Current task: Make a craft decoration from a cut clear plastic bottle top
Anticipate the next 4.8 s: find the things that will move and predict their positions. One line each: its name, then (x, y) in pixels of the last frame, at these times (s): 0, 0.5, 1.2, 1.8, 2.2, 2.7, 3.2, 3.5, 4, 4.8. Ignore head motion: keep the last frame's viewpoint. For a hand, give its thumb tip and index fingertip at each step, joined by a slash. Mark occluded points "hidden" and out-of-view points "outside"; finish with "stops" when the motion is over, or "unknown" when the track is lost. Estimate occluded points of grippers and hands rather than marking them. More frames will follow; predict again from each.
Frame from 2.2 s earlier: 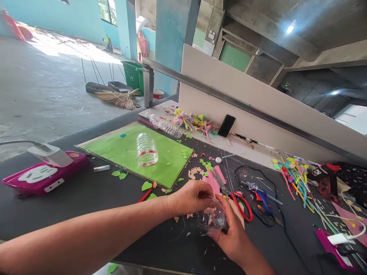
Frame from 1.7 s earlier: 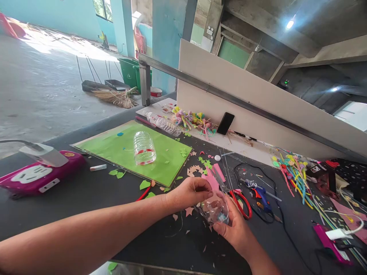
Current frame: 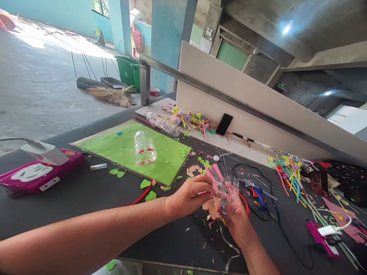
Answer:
cut clear plastic bottle top: (227, 198) (222, 200) (214, 211) (207, 228) (210, 223) (218, 216) (220, 210) (218, 215) (218, 216) (212, 228)
left hand: (215, 195)/(218, 198) (214, 192)/(215, 196) (216, 193)/(210, 195) (214, 188)/(211, 190) (216, 193)/(208, 192) (219, 200)/(211, 203) (209, 187)/(212, 184) (213, 195)/(217, 199) (213, 197)/(214, 201) (215, 194)/(217, 197)
right hand: (226, 203)/(227, 185) (222, 209)/(224, 186) (220, 226)/(217, 195) (220, 250)/(205, 209) (223, 243)/(212, 201) (228, 236)/(215, 197) (230, 230)/(218, 194) (230, 234)/(217, 193) (232, 232)/(217, 196) (227, 242)/(208, 209)

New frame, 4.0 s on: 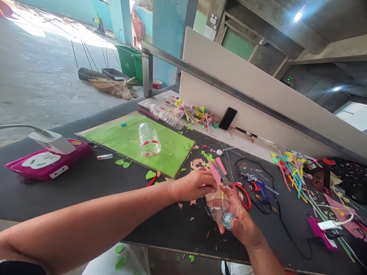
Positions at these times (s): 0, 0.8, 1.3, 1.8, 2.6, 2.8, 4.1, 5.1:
cut clear plastic bottle top: (222, 208) (216, 219) (218, 218) (216, 219) (215, 207) (216, 205) (232, 191) (232, 192)
left hand: (217, 189)/(217, 193) (220, 187)/(221, 189) (219, 183)/(219, 185) (220, 192)/(218, 195) (215, 199)/(211, 200) (209, 192)/(209, 194) (219, 187)/(213, 190) (213, 171)/(213, 174)
right hand: (237, 223)/(220, 189) (231, 231)/(212, 201) (234, 229)/(213, 201) (231, 232)/(212, 203) (226, 225)/(218, 196) (226, 221)/(220, 196) unknown

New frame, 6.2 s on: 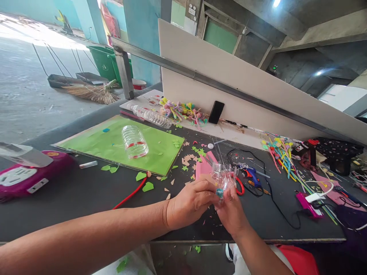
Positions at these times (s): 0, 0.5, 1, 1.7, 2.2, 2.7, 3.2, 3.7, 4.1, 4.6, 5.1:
cut clear plastic bottle top: (225, 180) (230, 182) (228, 185) (228, 182) (228, 182) (225, 181) (221, 185) (219, 184) (223, 183) (233, 182) (228, 183)
left hand: (214, 198)/(220, 202) (216, 195)/(218, 198) (218, 186)/(211, 187) (216, 187)/(213, 185) (215, 186)/(210, 193) (219, 199)/(221, 191) (216, 197)/(220, 198) (217, 198)/(222, 200) (217, 197)/(217, 199) (220, 190)/(218, 196) (218, 203)/(214, 206)
right hand: (226, 188)/(224, 170) (228, 189)/(229, 174) (223, 194)/(230, 176) (227, 187)/(228, 173) (225, 191)/(226, 174) (224, 185)/(221, 177) (221, 187)/(215, 179) (221, 188)/(215, 179) (222, 189)/(219, 177) (231, 189)/(234, 172) (226, 189)/(226, 172)

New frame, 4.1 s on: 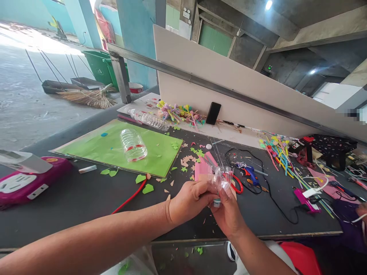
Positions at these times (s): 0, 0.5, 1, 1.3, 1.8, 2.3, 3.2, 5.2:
cut clear plastic bottle top: (221, 182) (230, 180) (226, 181) (226, 183) (228, 185) (222, 187) (219, 187) (206, 198)
left hand: (215, 195)/(216, 197) (218, 188)/(216, 194) (217, 201)/(213, 204) (214, 194)/(208, 200) (213, 192)/(215, 175) (213, 196)/(219, 179) (214, 189)/(210, 180) (207, 185)/(206, 182)
right hand: (220, 187)/(217, 176) (229, 187)/(232, 171) (224, 187)/(224, 171) (224, 189)/(223, 171) (224, 194)/(232, 172) (218, 202)/(225, 172) (215, 202)/(221, 174) unknown

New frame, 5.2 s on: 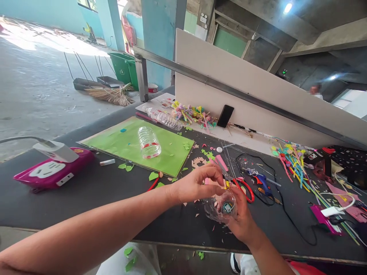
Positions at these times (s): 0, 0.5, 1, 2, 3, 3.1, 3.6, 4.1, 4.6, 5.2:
cut clear plastic bottle top: (221, 205) (222, 206) (223, 198) (235, 186) (240, 215) (240, 216) (241, 216) (243, 215) (241, 212) (240, 211)
left hand: (223, 191)/(221, 188) (221, 196)/(221, 196) (223, 182)/(224, 181) (238, 199)/(235, 177) (235, 234)/(242, 209) (235, 235)/(243, 210) (238, 239)/(241, 216) (249, 239)/(246, 220) (238, 230)/(239, 204) (240, 229)/(240, 201)

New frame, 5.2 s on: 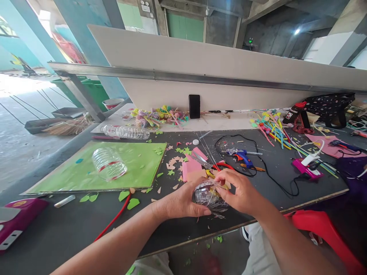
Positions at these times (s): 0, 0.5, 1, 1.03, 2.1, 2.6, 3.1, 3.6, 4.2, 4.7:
cut clear plastic bottle top: (210, 196) (209, 193) (210, 194) (210, 194) (210, 192) (208, 189) (207, 185) (205, 185) (206, 186) (210, 193)
left hand: (211, 214)/(213, 186) (209, 208)/(216, 187) (209, 207)/(215, 188) (208, 207)/(214, 190) (206, 205)/(212, 195) (206, 199)/(213, 187) (202, 202)/(212, 180) (201, 199)/(213, 182) (201, 206)/(209, 186) (208, 209)/(213, 183)
right hand: (220, 188)/(216, 187) (219, 184)/(217, 187) (219, 182)/(219, 186) (219, 182)/(219, 186) (221, 182)/(223, 177) (224, 175)/(222, 176) (220, 178)/(218, 176) (213, 188)/(214, 178) (222, 175)/(220, 172) (223, 182)/(218, 182)

